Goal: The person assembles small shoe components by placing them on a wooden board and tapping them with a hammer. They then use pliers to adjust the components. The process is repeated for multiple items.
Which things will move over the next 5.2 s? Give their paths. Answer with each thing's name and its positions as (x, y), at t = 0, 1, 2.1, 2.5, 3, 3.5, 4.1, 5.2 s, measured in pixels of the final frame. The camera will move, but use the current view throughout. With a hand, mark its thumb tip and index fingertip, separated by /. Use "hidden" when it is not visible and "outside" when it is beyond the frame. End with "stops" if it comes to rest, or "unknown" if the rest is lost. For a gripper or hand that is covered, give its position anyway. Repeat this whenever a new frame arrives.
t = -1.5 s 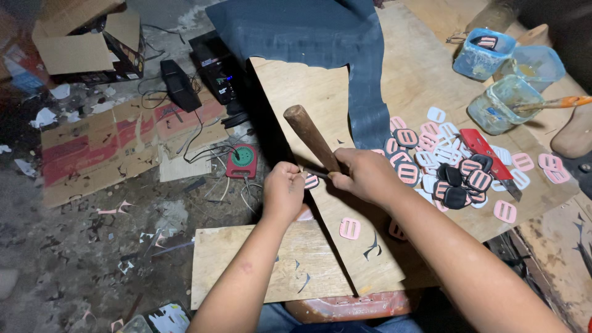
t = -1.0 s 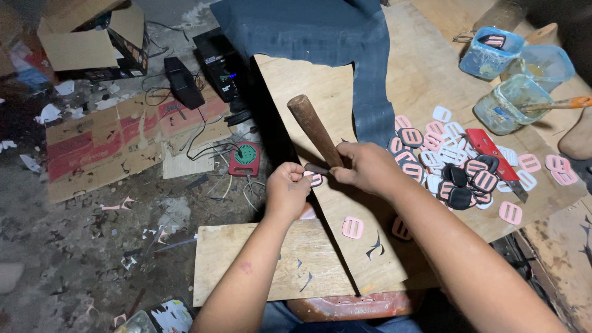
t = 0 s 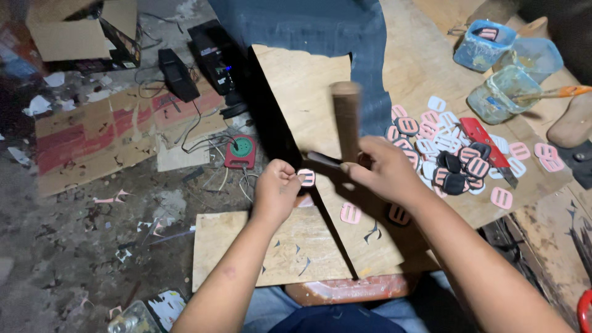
wooden-handled hammer: (348, 134) (361, 291) (341, 279) (346, 267) (353, 280) (336, 277) (333, 272) (323, 267)
pink buckle wrapped in black leather: (306, 178) (311, 268) (308, 270) (310, 271) (304, 271) (303, 268) (297, 270) (304, 270)
left hand: (304, 176)/(297, 174) (310, 285)/(309, 270) (310, 286)/(310, 273) (303, 290)/(309, 275) (307, 287)/(306, 271) (306, 286)/(304, 272) (298, 291)/(303, 276) (303, 290)/(308, 275)
right hand: (345, 166)/(350, 150) (352, 299)/(343, 275) (334, 293)/(336, 275) (341, 283)/(343, 255) (351, 280)/(352, 247) (336, 295)/(337, 260) (328, 292)/(326, 263) (320, 292)/(315, 270)

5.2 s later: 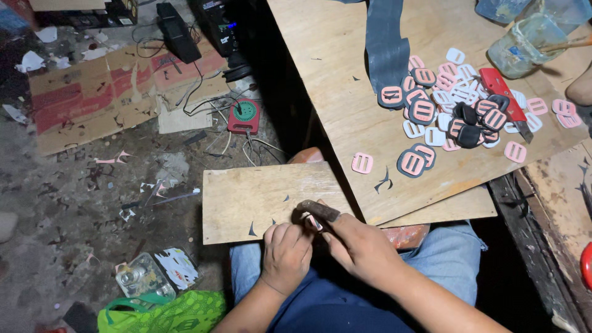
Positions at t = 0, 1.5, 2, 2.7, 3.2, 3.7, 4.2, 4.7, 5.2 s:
wooden-handled hammer: (331, 218) (435, 224) (474, 231) (439, 230) (427, 232) (436, 253) (437, 230) (405, 231) (432, 227)
pink buckle wrapped in black leather: (312, 222) (368, 218) (366, 222) (374, 218) (359, 212) (355, 217) (360, 223) (387, 236) (363, 226)
left hand: (310, 241)/(315, 227) (374, 221)/(372, 207) (370, 218)/(377, 221) (363, 222)/(372, 215) (364, 216)/(359, 195) (364, 220)/(362, 203) (368, 228)/(368, 212) (391, 247)/(398, 220) (369, 220)/(374, 220)
right hand: (327, 241)/(323, 221) (433, 239)/(420, 224) (456, 243)/(441, 230) (440, 242)/(425, 232) (425, 244)/(412, 232) (410, 260)/(421, 234) (421, 243)/(418, 226) (397, 233)/(384, 222) (444, 234)/(426, 227)

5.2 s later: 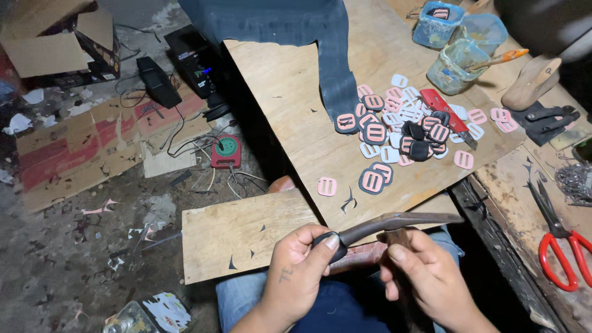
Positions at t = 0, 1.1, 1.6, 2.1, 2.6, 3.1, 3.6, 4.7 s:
wooden-handled hammer: (398, 239) (424, 236) (406, 229) (408, 235) (408, 255) (402, 244) (400, 247) (386, 260)
pink buckle wrapped in black leather: (329, 246) (326, 246) (336, 251) (332, 233) (333, 236) (334, 238) (330, 241) (319, 223)
left hand: (334, 240)/(340, 239) (337, 247)/(339, 253) (344, 259)/(344, 256) (340, 240)/(338, 234) (334, 248)/(339, 229) (341, 238)/(343, 230) (336, 242)/(341, 240) (318, 227)/(315, 210)
right hand: (409, 244)/(393, 239) (426, 249)/(409, 246) (409, 242)/(396, 241) (402, 245)/(389, 236) (397, 274)/(396, 251) (402, 252)/(381, 247) (399, 256)/(380, 252) (369, 275)/(363, 253)

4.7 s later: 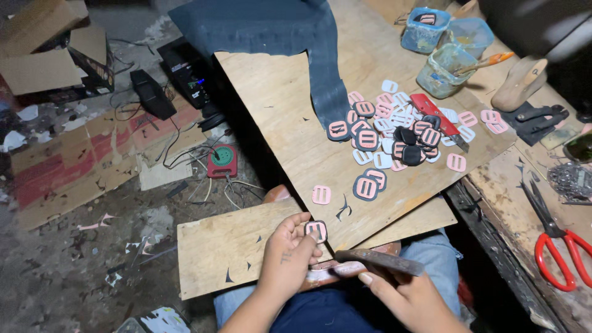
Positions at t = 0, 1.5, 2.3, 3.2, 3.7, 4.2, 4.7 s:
wooden-handled hammer: (384, 266) (384, 252) (369, 212) (281, 112) (276, 127) (275, 121) (283, 125)
pink buckle wrapped in black leather: (315, 231) (404, 104) stops
pink buckle with black leather backing: (365, 188) (352, 192) (279, 164) stops
left hand: (314, 235)/(311, 218) (348, 192)/(340, 190) (279, 164)/(279, 165) (286, 160)/(284, 156) (283, 163)/(282, 162) stops
right hand: (367, 283)/(360, 260) (379, 282)/(381, 243) (362, 226)/(365, 215) (290, 145)/(296, 126) (293, 156)/(298, 140) (289, 153)/(291, 136) (298, 156)/(298, 140)

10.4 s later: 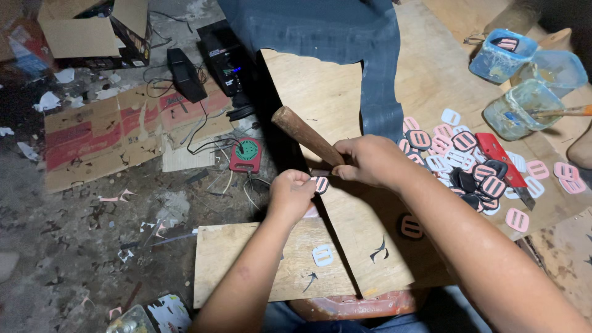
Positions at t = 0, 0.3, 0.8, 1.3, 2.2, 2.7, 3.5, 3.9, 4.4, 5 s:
wooden-handled hammer: (312, 141) (313, 142) (318, 144) (323, 146) (315, 136) (311, 135) (323, 150) (319, 140) (322, 158) (337, 152)
right hand: (337, 175)/(336, 160) (335, 178)/(337, 164) (336, 179)/(337, 164) (338, 181)/(342, 167) (332, 174)/(334, 158) (331, 173)/(330, 158) (340, 184)/(344, 170) (335, 178)/(336, 163) (333, 188)/(339, 176) (335, 185)/(341, 175)

